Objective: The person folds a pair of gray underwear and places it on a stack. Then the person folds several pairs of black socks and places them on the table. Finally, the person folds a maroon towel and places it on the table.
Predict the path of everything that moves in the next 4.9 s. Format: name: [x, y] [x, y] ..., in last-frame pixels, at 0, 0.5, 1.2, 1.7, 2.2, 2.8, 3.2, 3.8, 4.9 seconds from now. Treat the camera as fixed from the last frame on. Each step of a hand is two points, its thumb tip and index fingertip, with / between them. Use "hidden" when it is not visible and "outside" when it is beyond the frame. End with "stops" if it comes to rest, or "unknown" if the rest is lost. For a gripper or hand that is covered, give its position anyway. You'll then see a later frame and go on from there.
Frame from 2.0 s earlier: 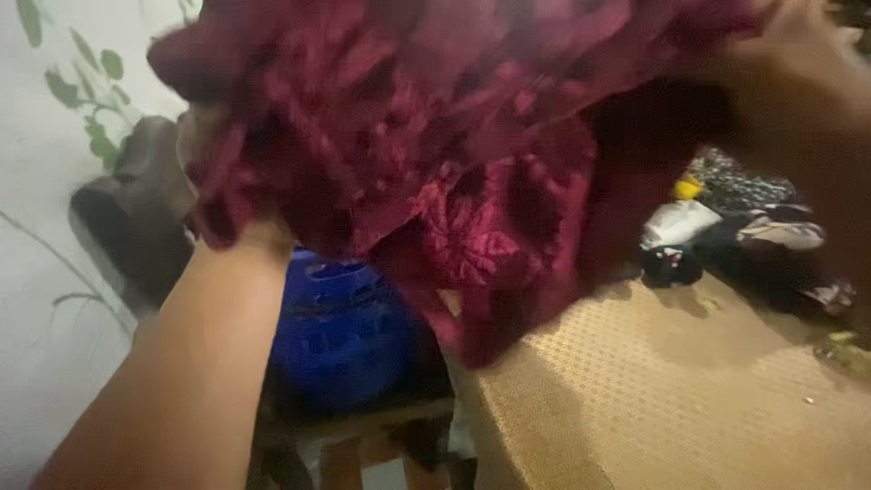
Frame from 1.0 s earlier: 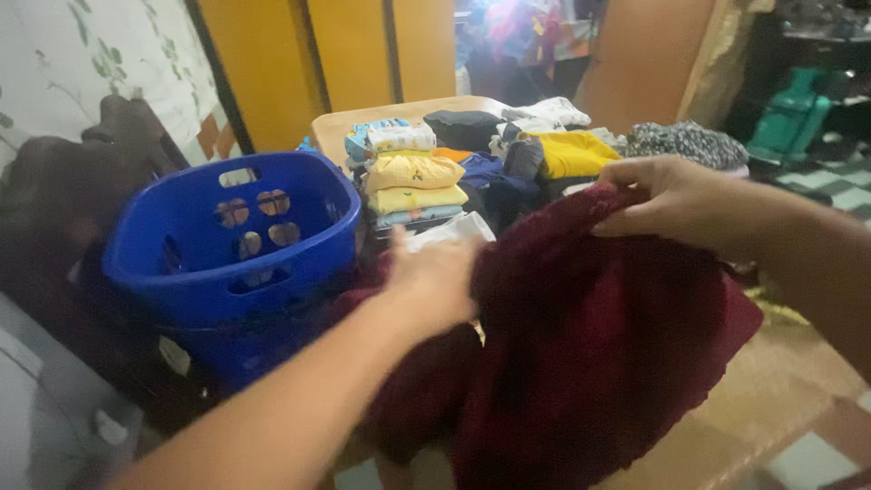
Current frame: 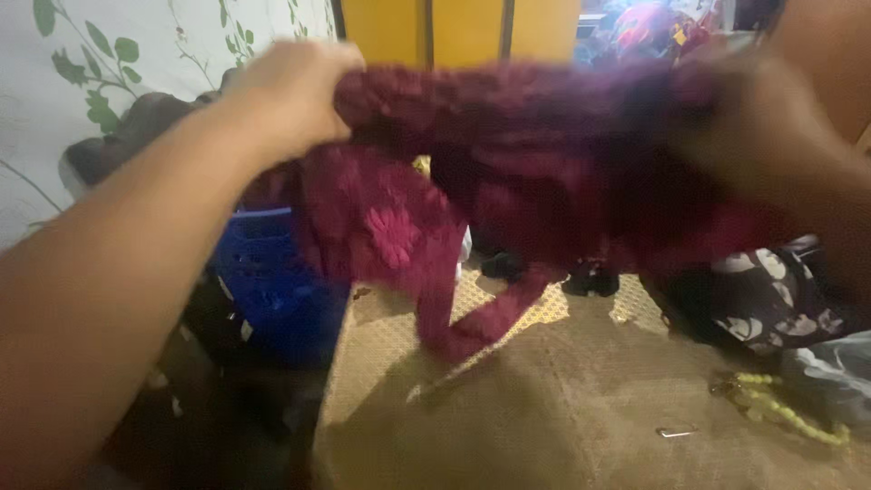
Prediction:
maroon floral dress: [497, 170] [552, 354] [508, 350] [488, 363] [508, 368] [510, 186] [490, 344] [519, 373] [518, 327]
left hand: [343, 132]/[358, 84] [400, 356]/[410, 323] [348, 266]/[374, 255] [284, 338]/[312, 316] [367, 323]/[412, 304] [286, 114]/[268, 83] [299, 334]/[293, 331] [336, 377]/[315, 351] [300, 192]/[310, 193]
right hand: [660, 139]/[680, 114] [669, 414]/[670, 392] [617, 376]/[598, 322] [678, 345]/[675, 336] [644, 350]/[619, 274] [653, 161]/[635, 143] [581, 469]/[540, 438] [584, 277]/[553, 244] [492, 315]/[472, 296]

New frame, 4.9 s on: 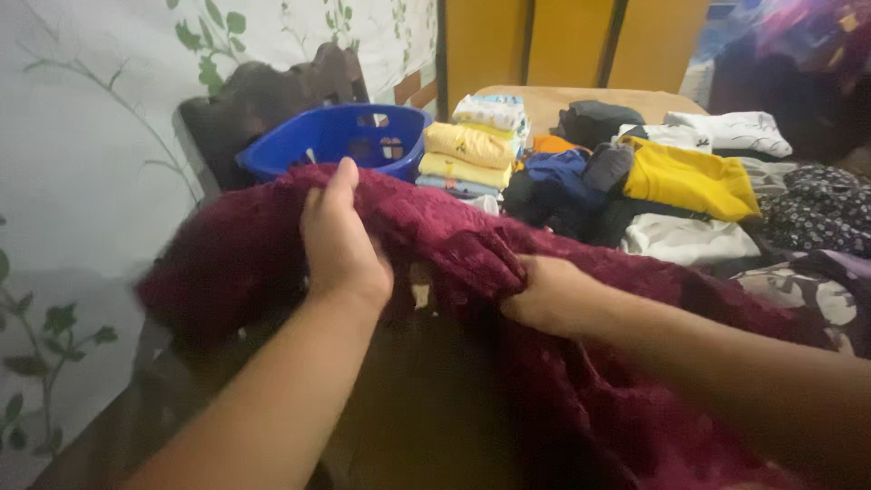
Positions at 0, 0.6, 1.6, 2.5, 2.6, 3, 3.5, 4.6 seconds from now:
maroon floral dress: [524, 320] [450, 270] [539, 348] [531, 358] [532, 354] [512, 334] [527, 342] [609, 378]
left hand: [338, 164]/[348, 166] [325, 71]/[323, 110] [467, 360]/[457, 332] [490, 155]/[524, 191] [505, 158]/[541, 193] [470, 98]/[502, 95] [503, 265]/[489, 222] [615, 273]/[628, 259]
right hand: [508, 306]/[495, 285] [555, 224]/[538, 207] [559, 312]/[579, 281] [581, 370]/[553, 364] [572, 269]/[565, 270] [558, 262]/[577, 287] [554, 184]/[545, 182] [599, 204]/[570, 165]

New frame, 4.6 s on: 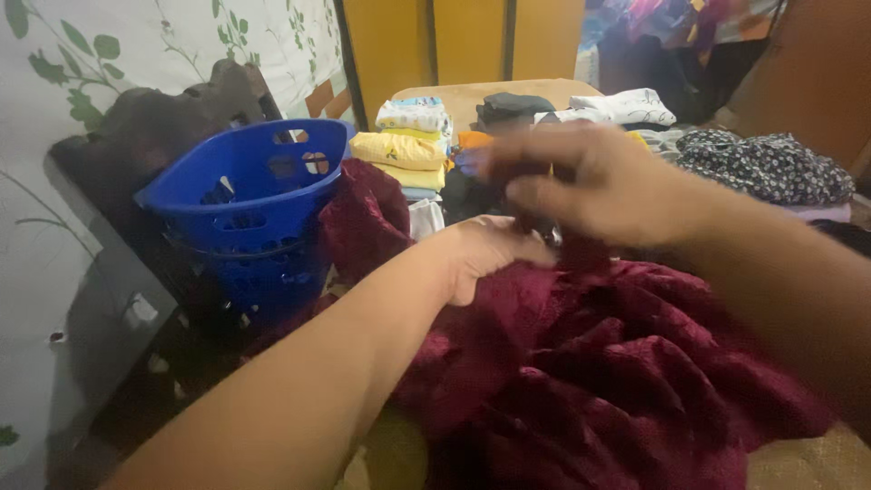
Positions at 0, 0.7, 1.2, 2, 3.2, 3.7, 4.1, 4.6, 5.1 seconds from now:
maroon floral dress: [558, 354] [583, 377] [577, 361] [530, 349] [495, 333] [500, 345] [504, 344] [488, 334] [494, 347]
left hand: [547, 253]/[556, 238] [381, 139]/[464, 182] [433, 157]/[529, 198] [437, 175]/[469, 202] [405, 196]/[419, 195] [409, 189]/[424, 200] [282, 184]/[304, 195] [308, 201]/[329, 206] [363, 260]/[363, 298]
right hand: [523, 192]/[490, 158] [539, 267]/[507, 286] [504, 212]/[489, 207] [407, 162]/[380, 166] [456, 158]/[466, 202] [447, 201]/[451, 204] [529, 203]/[538, 187] [453, 351]/[455, 332] [567, 294]/[559, 296]

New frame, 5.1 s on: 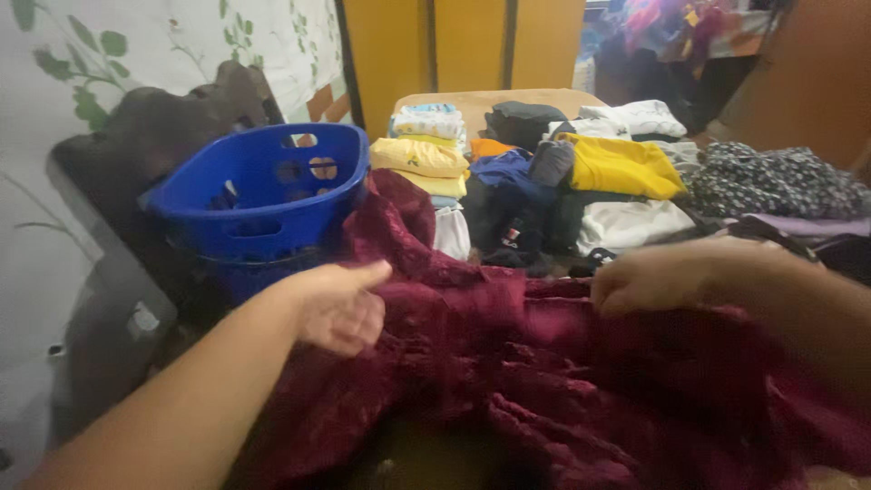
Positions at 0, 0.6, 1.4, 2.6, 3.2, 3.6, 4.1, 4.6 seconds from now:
left hand: [383, 271]/[382, 310] [402, 318]/[411, 316] [374, 226]/[387, 238] [494, 199]/[497, 200] [499, 231]/[490, 217] [488, 215]/[481, 214] [475, 207]/[483, 212] [439, 253]/[448, 266]
right hand: [601, 306]/[590, 307] [566, 326]/[568, 311] [591, 251]/[599, 266] [504, 201]/[485, 194] [518, 220]/[508, 223] [512, 271]/[509, 250] [501, 233]/[507, 227] [548, 265]/[553, 261]

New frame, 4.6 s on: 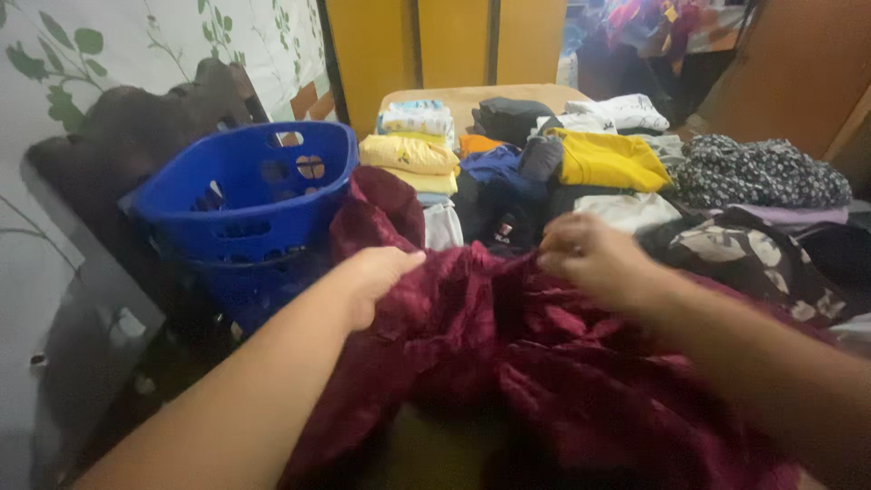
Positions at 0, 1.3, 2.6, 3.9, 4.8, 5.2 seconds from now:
maroon floral dress: [524, 354] [575, 326] [545, 347] [447, 325] [461, 350] [469, 355]
left hand: [429, 253]/[438, 265] [311, 345]/[347, 329] [277, 305]/[293, 304] [233, 267]/[238, 277] [264, 273]/[251, 284] [275, 246]/[265, 253]
right hand: [537, 262]/[542, 257] [780, 229]/[735, 225] [788, 258]/[756, 261] [763, 195]/[763, 230] [699, 219]/[724, 193] [510, 315]/[433, 279]

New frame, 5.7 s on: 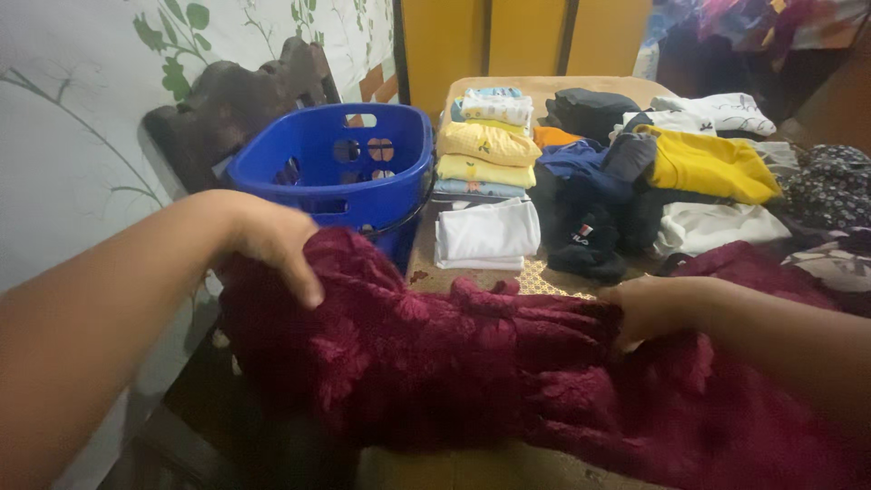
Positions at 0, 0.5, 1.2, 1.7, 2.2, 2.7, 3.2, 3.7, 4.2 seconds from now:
maroon floral dress: [538, 367] [584, 160] [618, 290] [626, 288] [651, 299] [567, 355] [629, 366] [620, 366] [635, 360]
left hand: [313, 299]/[317, 290] [311, 231]/[310, 196] [392, 350]/[408, 340] [528, 390]/[527, 295] [456, 361]/[518, 357] [398, 357]/[431, 370] [573, 399]/[565, 391] [571, 330]/[582, 271] [527, 297]/[508, 258]
right hand: [623, 358]/[595, 304] [726, 124]/[714, 104] [465, 391]/[444, 283] [521, 377]/[500, 336] [542, 302]/[539, 280] [612, 247]/[634, 205] [686, 248]/[690, 234] [673, 243]/[678, 240] [715, 202]/[720, 207]

